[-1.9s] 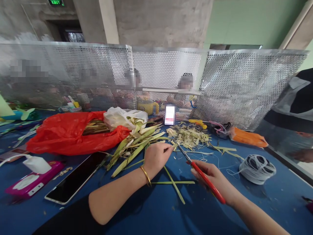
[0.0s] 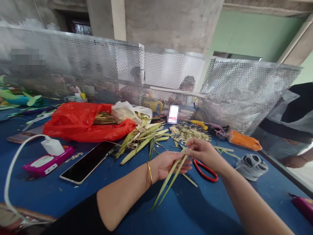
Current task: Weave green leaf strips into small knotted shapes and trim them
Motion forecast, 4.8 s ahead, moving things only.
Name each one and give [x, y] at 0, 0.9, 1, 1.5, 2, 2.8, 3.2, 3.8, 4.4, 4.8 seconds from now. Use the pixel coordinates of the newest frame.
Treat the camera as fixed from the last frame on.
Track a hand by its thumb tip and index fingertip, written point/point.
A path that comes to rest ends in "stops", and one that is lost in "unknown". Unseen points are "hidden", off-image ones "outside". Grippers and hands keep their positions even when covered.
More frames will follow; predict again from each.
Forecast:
bunch of green leaf strips: [167, 179] [160, 174] [159, 172] [157, 173] [175, 162] [171, 178] [175, 170] [199, 133] [180, 145] [173, 158]
left hand: [185, 154]/[189, 158] [176, 146]/[176, 150] [173, 144]/[174, 147] [179, 143]/[179, 150] [183, 152]/[184, 159] [190, 157]/[191, 163] [193, 157]/[194, 168] [174, 131]/[173, 143] [181, 142]/[184, 145] [175, 136]/[177, 138]
right hand: [188, 151]/[189, 147] [185, 172]/[188, 169] [185, 178]/[186, 176] [195, 160]/[198, 164] [193, 148]/[192, 147] [188, 152]/[188, 147] [194, 150]/[195, 151] [231, 134]/[231, 135] [186, 170]/[183, 169] [172, 190]/[174, 192]

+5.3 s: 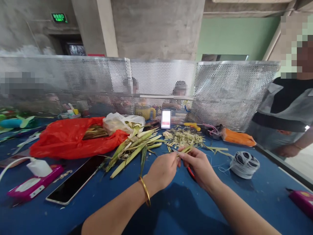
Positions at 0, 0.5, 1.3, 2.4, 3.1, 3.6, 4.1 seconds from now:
scissors with red and yellow handles: [190, 171] [190, 171] [191, 164] [178, 162] stops
bunch of green leaf strips: [180, 153] [182, 154] [159, 174] [159, 177] [169, 184] [162, 179] [157, 176]
piece of thin pale string: hidden hidden hidden [216, 168] [209, 169] [192, 158] [183, 156]
left hand: [179, 157]/[179, 167] [178, 156]/[178, 167] [173, 154]/[173, 158] [173, 156]/[174, 160] [186, 166]/[186, 171] [176, 158]/[175, 160] [171, 152]/[170, 153]
right hand: [180, 152]/[179, 152] [181, 152]/[182, 154] [204, 173]/[202, 171] [190, 168]/[190, 167] [183, 182]/[182, 186] [176, 206]/[178, 212] [184, 164]/[184, 166]

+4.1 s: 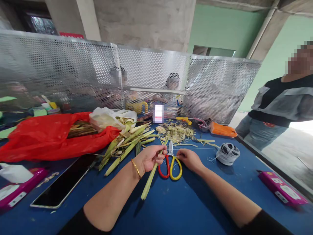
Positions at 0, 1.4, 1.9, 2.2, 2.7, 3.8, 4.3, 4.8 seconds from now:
scissors with red and yellow handles: [170, 161] [213, 181] [206, 178] [201, 170] [194, 182] stops
bunch of green leaf strips: [154, 171] [153, 169] [154, 169] [153, 170] [147, 164] [143, 157] stops
left hand: [166, 147]/[165, 149] [164, 147]/[164, 148] [165, 148]/[165, 150] [165, 148]/[165, 150] [157, 140]/[157, 142] [152, 135]/[152, 136] [151, 136]/[153, 137] [153, 137]/[154, 139]
right hand: [178, 157]/[177, 158] [212, 189]/[204, 183] [210, 172]/[198, 176] [196, 167]/[197, 180] [199, 172]/[192, 170] [158, 149]/[154, 146] [169, 138]/[167, 140] [170, 140]/[167, 142]

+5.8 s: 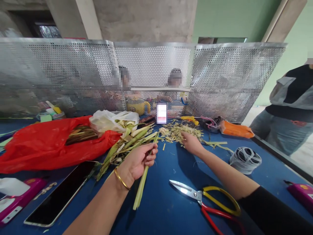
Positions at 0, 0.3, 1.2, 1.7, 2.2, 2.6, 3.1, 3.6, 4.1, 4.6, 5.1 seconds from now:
bunch of green leaf strips: [145, 172] [145, 172] [163, 177] [163, 173] [163, 175] [168, 178] [159, 170] [175, 160] [159, 176] [161, 181] [166, 188]
piece of thin pale string: hidden hidden [184, 159] [191, 149] [196, 166] [176, 158] [190, 168] [190, 168] [186, 165] [189, 166] [186, 158]
left hand: [155, 145]/[156, 148] [156, 146]/[157, 148] [180, 152]/[181, 157] [179, 153]/[180, 158] [172, 148]/[174, 152] [174, 151]/[176, 154] [171, 147]/[173, 153] [182, 154]/[184, 162] [172, 153]/[174, 158] [173, 157]/[175, 161] [180, 159]/[181, 165]
right hand: [177, 144]/[171, 143] [170, 148]/[166, 146] [182, 158]/[184, 161] [199, 143]/[200, 148] [194, 155]/[194, 158] [174, 165]/[173, 165] [185, 136]/[184, 139] [179, 151]/[180, 153] [191, 164]/[192, 164] [189, 157]/[188, 160] [190, 152]/[191, 153]

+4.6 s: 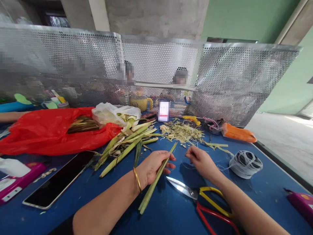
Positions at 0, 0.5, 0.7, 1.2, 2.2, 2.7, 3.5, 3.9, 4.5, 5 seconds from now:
bunch of green leaf strips: [158, 176] [163, 183] [160, 178] [159, 177] [169, 170] [145, 165] [148, 163] [160, 157] [177, 158] [146, 162]
piece of thin pale string: [187, 164] [185, 156] [186, 153] [189, 150] [186, 165] [180, 169] [184, 165] [178, 156] [179, 160] [179, 169]
left hand: [172, 154]/[174, 158] [179, 157]/[179, 162] [174, 154]/[176, 158] [180, 158]/[178, 164] [181, 170]/[182, 181] [177, 173]/[176, 182] [180, 170]/[180, 175] [172, 150]/[175, 156] [176, 157]/[179, 164] [175, 170]/[176, 177]
right hand: [188, 155]/[187, 158] [190, 150]/[190, 151] [197, 145]/[196, 142] [202, 144]/[198, 143] [186, 157]/[189, 163] [182, 164]/[185, 172] [185, 158]/[187, 167] [179, 161]/[183, 171] [183, 160]/[184, 165] [181, 165]/[187, 173]

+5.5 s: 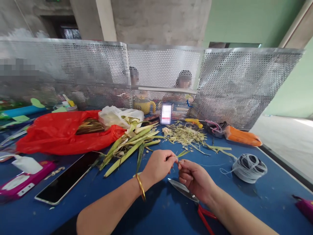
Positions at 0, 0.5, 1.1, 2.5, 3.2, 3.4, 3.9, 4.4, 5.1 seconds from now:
bunch of green leaf strips: [174, 159] [165, 168] [165, 185] [165, 193] [162, 202] [162, 203] [162, 205] [164, 206] [163, 203]
left hand: [175, 157]/[177, 165] [177, 159]/[178, 164] [177, 158]/[180, 158] [177, 161]/[178, 163] [180, 165]/[178, 169] [180, 169]/[179, 172] [183, 170]/[180, 174] [185, 172]/[181, 173] [182, 166]/[179, 167]
right hand: [179, 163]/[181, 168] [180, 164]/[179, 166] [176, 163]/[174, 165] [182, 161]/[175, 162] [180, 163]/[176, 160] [179, 162]/[176, 160] [179, 160]/[176, 159] [179, 160]/[175, 159] [179, 171]/[177, 169]

